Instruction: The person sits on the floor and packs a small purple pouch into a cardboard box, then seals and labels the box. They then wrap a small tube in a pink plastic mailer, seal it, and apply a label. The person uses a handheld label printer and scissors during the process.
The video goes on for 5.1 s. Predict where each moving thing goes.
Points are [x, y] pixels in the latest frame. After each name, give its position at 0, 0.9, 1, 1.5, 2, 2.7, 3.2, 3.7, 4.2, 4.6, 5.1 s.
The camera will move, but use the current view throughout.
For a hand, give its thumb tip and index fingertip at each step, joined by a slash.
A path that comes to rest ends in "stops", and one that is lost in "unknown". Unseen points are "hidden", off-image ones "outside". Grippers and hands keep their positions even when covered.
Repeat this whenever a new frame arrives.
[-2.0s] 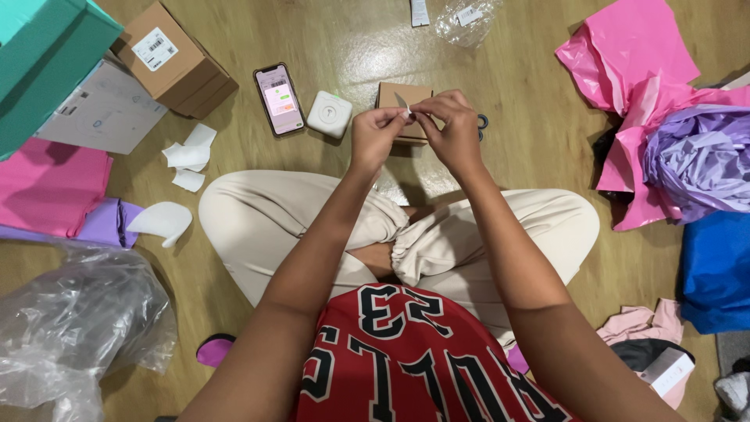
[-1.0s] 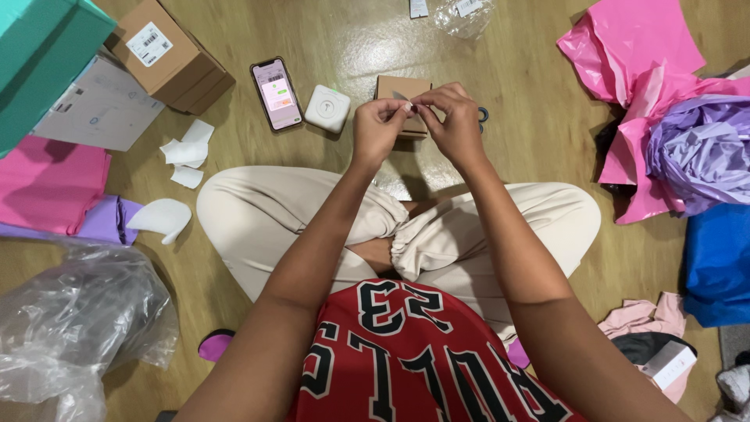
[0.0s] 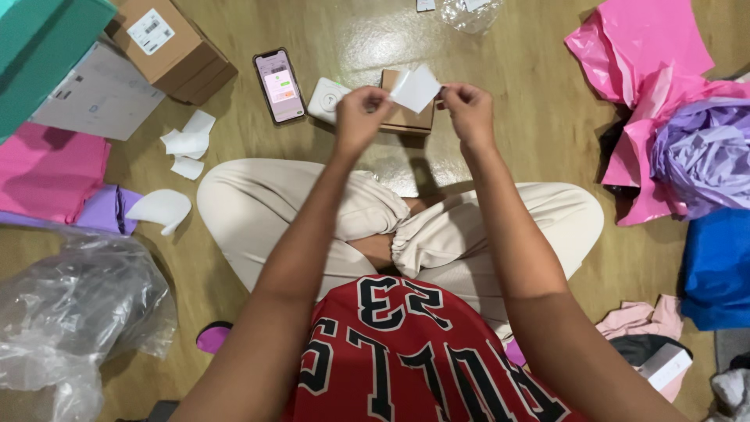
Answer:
small brown cardboard box: [405, 110] [405, 110] [405, 110] [405, 110] [405, 110] [405, 110] [408, 100] [406, 68] [394, 36] [374, 22] [136, 40]
white barcode label: [421, 88] [310, 100] [341, 103] [407, 114] [413, 101] [411, 105] [410, 106] [410, 66] [401, 31] [384, 16] [154, 19]
white label backing paper: [403, 87] [174, 165] stops
left hand: [388, 102]/[387, 97] [298, 90]/[321, 107] [331, 81]/[347, 103] [386, 111]/[382, 99] [408, 130]/[400, 96] [399, 136]/[402, 100] [409, 125]/[384, 100] [391, 100]/[374, 78] [376, 75]/[359, 48] [351, 57]/[338, 30] [158, 77]/[143, 58]
right hand: [446, 90]/[440, 91] [325, 99]/[330, 99] [338, 130]/[342, 125] [423, 117]/[422, 118] [424, 105]/[427, 106] [402, 121]/[416, 96] [410, 118]/[451, 99] [422, 88]/[437, 56] [419, 70]/[441, 27] [400, 63]/[422, 13] [203, 57]/[207, 7]

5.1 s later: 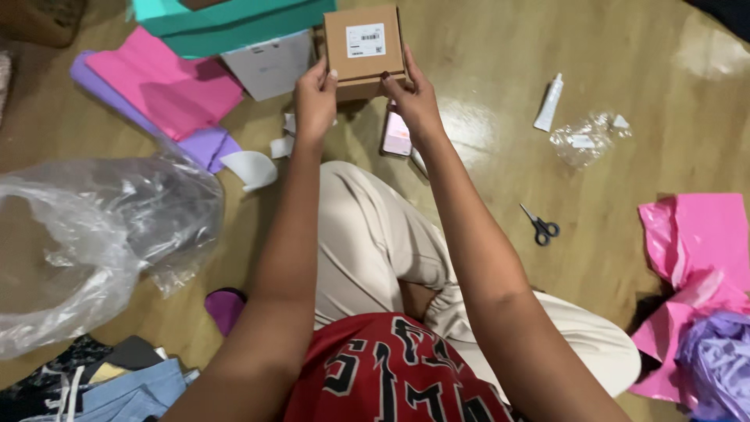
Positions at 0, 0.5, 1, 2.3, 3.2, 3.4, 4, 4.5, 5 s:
small brown cardboard box: [364, 49] outside outside hidden hidden hidden hidden hidden hidden
white barcode label: [366, 40] outside outside hidden hidden hidden hidden hidden hidden
blue and white tube: [548, 103] [548, 103] [548, 103] [548, 103] [536, 123] [511, 189] [558, 194] [554, 166] [601, 145]
small clear plastic bag: [586, 138] [586, 138] [586, 138] [586, 138] [527, 174] [524, 168] [488, 193] [497, 192] [529, 176]
left hand: [334, 76]/[331, 58] outside outside [531, 178]/[527, 167] [518, 140]/[514, 131] [490, 201]/[495, 185] [488, 176]/[493, 175] [496, 182]/[497, 181] [516, 174]/[526, 172]
right hand: [389, 83]/[409, 52] [442, 10]/outside outside [563, 188]/[573, 178] [486, 209]/[494, 196] [525, 187]/[519, 194] [575, 194]/[588, 197] [568, 165]/[582, 159] [623, 143]/[638, 140]

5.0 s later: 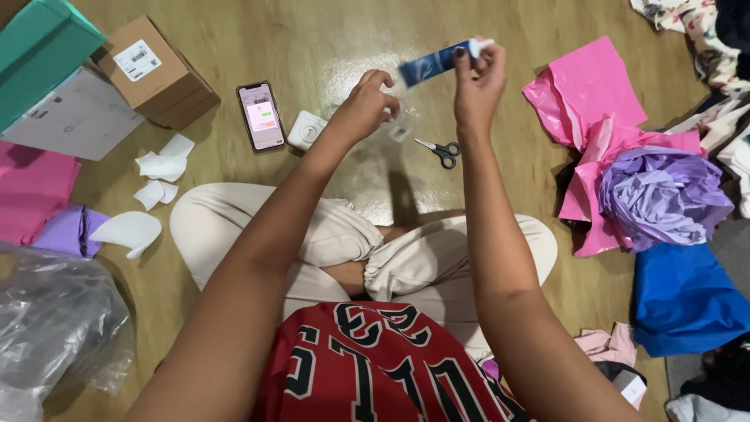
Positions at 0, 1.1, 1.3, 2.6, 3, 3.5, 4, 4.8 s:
blue and white tube: [439, 62] [416, 106] [423, 114] [392, 127] [388, 115] [406, 115] [404, 129] [410, 124]
left hand: [387, 121]/[393, 116] [398, 109]/[406, 106] [401, 112]/[410, 106] [405, 109]/[415, 99] [396, 103]/[399, 87] [403, 75]/[411, 75] [402, 104]/[410, 71] [411, 96]/[400, 85]
right hand: [457, 51]/[470, 42] [421, 92]/[416, 73] [424, 99]/[416, 81] [421, 94]/[421, 80] [455, 75]/[456, 72] [422, 89]/[410, 74] [441, 103]/[429, 84] [446, 84]/[451, 92]

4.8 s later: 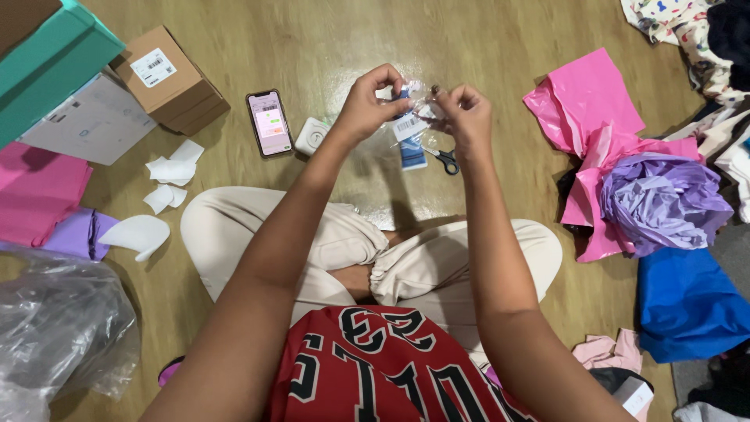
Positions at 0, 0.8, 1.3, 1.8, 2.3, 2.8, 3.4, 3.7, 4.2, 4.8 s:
blue and white tube: [409, 131] [402, 129] [365, 147] [361, 127] [286, 117] [403, 143] [393, 145] [396, 151] hidden hidden
small clear plastic bag: [408, 123] [408, 123] [366, 132] [356, 111] [278, 106] [415, 137] [399, 137] [399, 146] hidden hidden
pink plastic mailer: [582, 98] [582, 98] [585, 86] [525, 66] [372, 89] [357, 123] [365, 128] [368, 137] [362, 137] [360, 139]
left hand: [410, 104]/[399, 93] [398, 106]/[396, 97] [355, 128]/[354, 131] [337, 110]/[336, 109] [258, 106]/[258, 98] [407, 120]/[403, 122] [396, 126]/[383, 114] [397, 137]/[376, 130] [377, 130]/[384, 143] [393, 143]/[394, 120]
right hand: [443, 92]/[448, 99] [432, 114]/[424, 105] [538, 144]/[549, 127] [499, 93]/[492, 77] [422, 127]/[420, 108] [412, 158]/[414, 155] [410, 150]/[424, 149] [411, 149]/[416, 139] [396, 137]/[393, 150] [371, 173]/[386, 150]

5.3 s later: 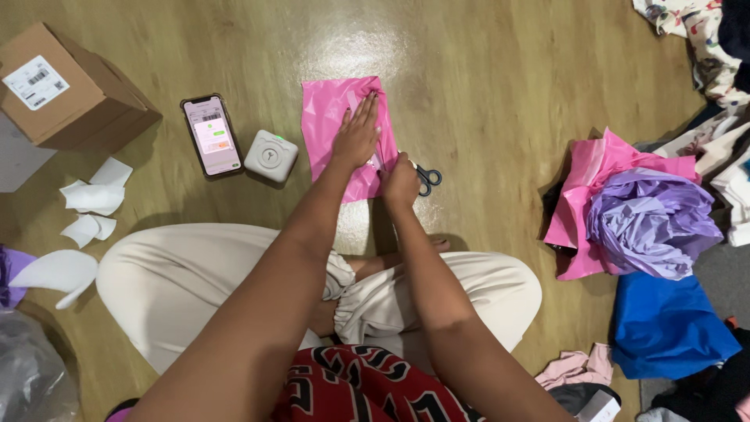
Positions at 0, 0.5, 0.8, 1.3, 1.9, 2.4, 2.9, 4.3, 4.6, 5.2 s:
small clear plastic bag: hidden hidden hidden hidden hidden hidden hidden [411, 116] [411, 116] [396, 104]
pink plastic mailer: [347, 136] [342, 131] [342, 130] [342, 130] [344, 125] [351, 123] [356, 129] [388, 119] [389, 118] [382, 116]
left hand: [380, 127]/[375, 96] [372, 110]/[359, 71] [372, 125]/[377, 90] [359, 111]/[349, 87] [344, 116]/[331, 69] [346, 142]/[322, 134] [340, 115]/[326, 109] [331, 95]/[328, 87] [374, 149]/[361, 107] [377, 150]/[390, 112]
right hand: [380, 172]/[398, 161] [369, 177]/[367, 148] [358, 185]/[361, 163] [364, 158]/[370, 148] [349, 168]/[364, 151] [370, 148]/[381, 129] [369, 153]/[371, 129] [386, 164]/[388, 160] [405, 154]/[413, 150] [406, 120]/[410, 111]

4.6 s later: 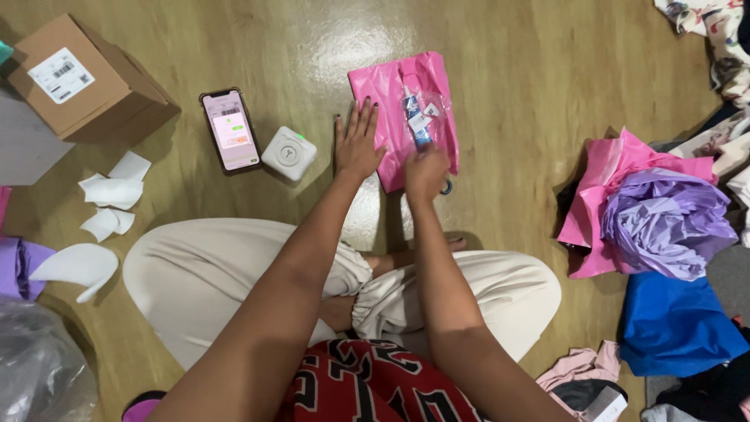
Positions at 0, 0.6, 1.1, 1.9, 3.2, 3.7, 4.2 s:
small clear plastic bag: [423, 114] [409, 103] hidden hidden hidden hidden hidden
pink plastic mailer: [402, 117] [394, 115] [391, 115] [385, 107] [371, 115] [359, 112] [276, 100]
left hand: [386, 148]/[374, 106] [389, 149]/[403, 111] [387, 147]/[408, 108] [376, 130]/[379, 97] [367, 86]/[339, 53] [353, 108]/[343, 103] [286, 103]/[284, 103]
right hand: [417, 154]/[426, 150] [419, 119]/[423, 110] [410, 128]/[420, 107] [384, 152]/[395, 131] [374, 164]/[375, 132] [360, 150]/[368, 144] [329, 165]/[331, 131]

